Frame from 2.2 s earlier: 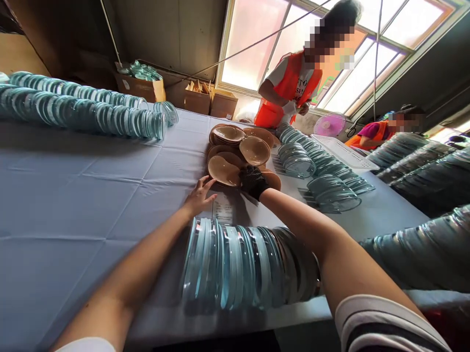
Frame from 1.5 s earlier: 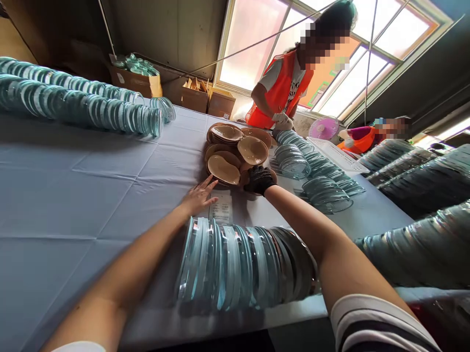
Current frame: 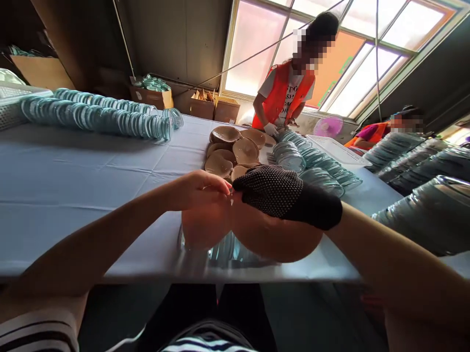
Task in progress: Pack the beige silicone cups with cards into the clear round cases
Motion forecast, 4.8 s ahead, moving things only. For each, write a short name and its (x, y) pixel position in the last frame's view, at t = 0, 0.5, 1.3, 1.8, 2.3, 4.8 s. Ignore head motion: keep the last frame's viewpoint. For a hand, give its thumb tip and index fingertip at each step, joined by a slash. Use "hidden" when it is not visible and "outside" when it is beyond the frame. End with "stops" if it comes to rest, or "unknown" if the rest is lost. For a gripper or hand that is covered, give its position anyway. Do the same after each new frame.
beige silicone cup pair: (246, 225) (236, 231) (244, 262) (248, 236) (237, 243) hidden
left hand: (228, 197)/(227, 205) (234, 201)/(232, 207) (240, 225)/(232, 229) (248, 206)/(241, 219) (254, 206)/(256, 213) unknown

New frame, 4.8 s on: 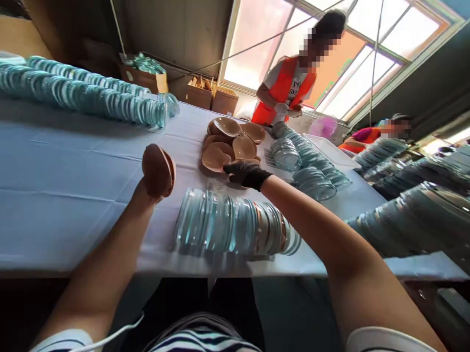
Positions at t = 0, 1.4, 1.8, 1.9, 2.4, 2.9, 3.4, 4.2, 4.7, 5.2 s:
beige silicone cup pair: hidden (165, 170) (159, 160) (172, 166) (229, 193) (236, 198) (235, 195) (309, 211) (320, 235) (284, 263)
white printed card packet: hidden (203, 129) (168, 175) (173, 174) (233, 208) (230, 202) (234, 203) (303, 218) (316, 241) hidden
row of clear round cases: (236, 225) (236, 225) (236, 225) (236, 225) (236, 225) (236, 225) (236, 225) (234, 225) (253, 236) (260, 230)
right hand: (230, 173)/(225, 164) (206, 133)/(204, 135) (183, 183)/(171, 173) (200, 193)/(194, 160) unknown

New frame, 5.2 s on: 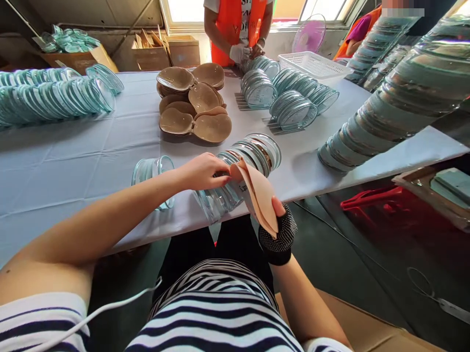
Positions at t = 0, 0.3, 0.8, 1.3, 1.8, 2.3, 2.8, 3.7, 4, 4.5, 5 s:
beige silicone cup pair: (257, 196) (254, 197) (235, 180) (230, 179) (232, 175) (233, 182) (231, 185) (226, 183) hidden hidden hidden
row of clear round cases: (235, 176) (236, 174) (236, 174) (236, 174) (235, 173) (236, 172) (238, 171) (235, 172) (233, 171) (223, 171) (223, 169)
left hand: (229, 181)/(230, 184) (224, 175)/(231, 167) (227, 187)/(236, 153) (226, 188)/(239, 153) (229, 175)/(239, 158) (238, 177)/(234, 183) (236, 176)/(226, 186) (232, 171)/(221, 174) (215, 198)/(225, 159) (211, 192)/(217, 157) (213, 189)/(217, 155)
right hand: (257, 215)/(262, 195) (262, 215)/(261, 194) (241, 194)/(242, 173) (241, 192)/(239, 185) (241, 188)/(242, 185) (234, 191)/(238, 186) (230, 191)/(231, 181) (239, 187)/(235, 185) (271, 147)/(276, 135) (260, 161)/(271, 148) (226, 187)/(225, 165)

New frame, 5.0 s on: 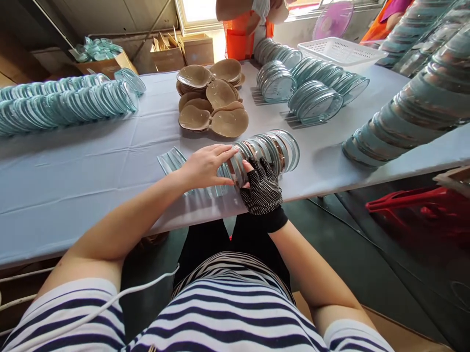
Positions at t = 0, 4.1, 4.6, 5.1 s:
row of clear round cases: (241, 164) hidden (232, 188) (232, 188)
left hand: (233, 182)/(237, 149) (376, 135)/(365, 129) (373, 137)/(374, 125) (382, 129)/(377, 120)

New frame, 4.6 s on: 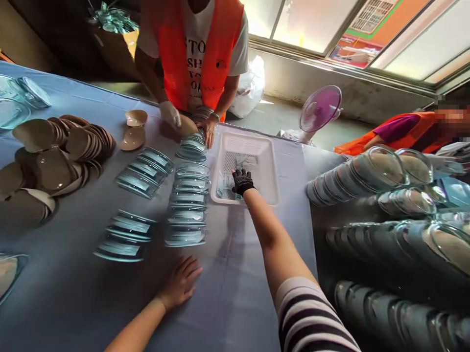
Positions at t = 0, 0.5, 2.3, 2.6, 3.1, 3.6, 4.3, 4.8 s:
white printed card packet: (229, 184) (227, 183) outside outside (7, 259) outside (15, 271) outside
left hand: (188, 284)/(202, 270) (195, 284)/(203, 269) outside outside outside outside outside outside
right hand: (231, 187)/(231, 173) (222, 176)/(222, 177) outside (15, 272)/(39, 265) (33, 246)/(46, 251) outside/(29, 214) (48, 256)/(65, 249) (16, 194)/(33, 189)

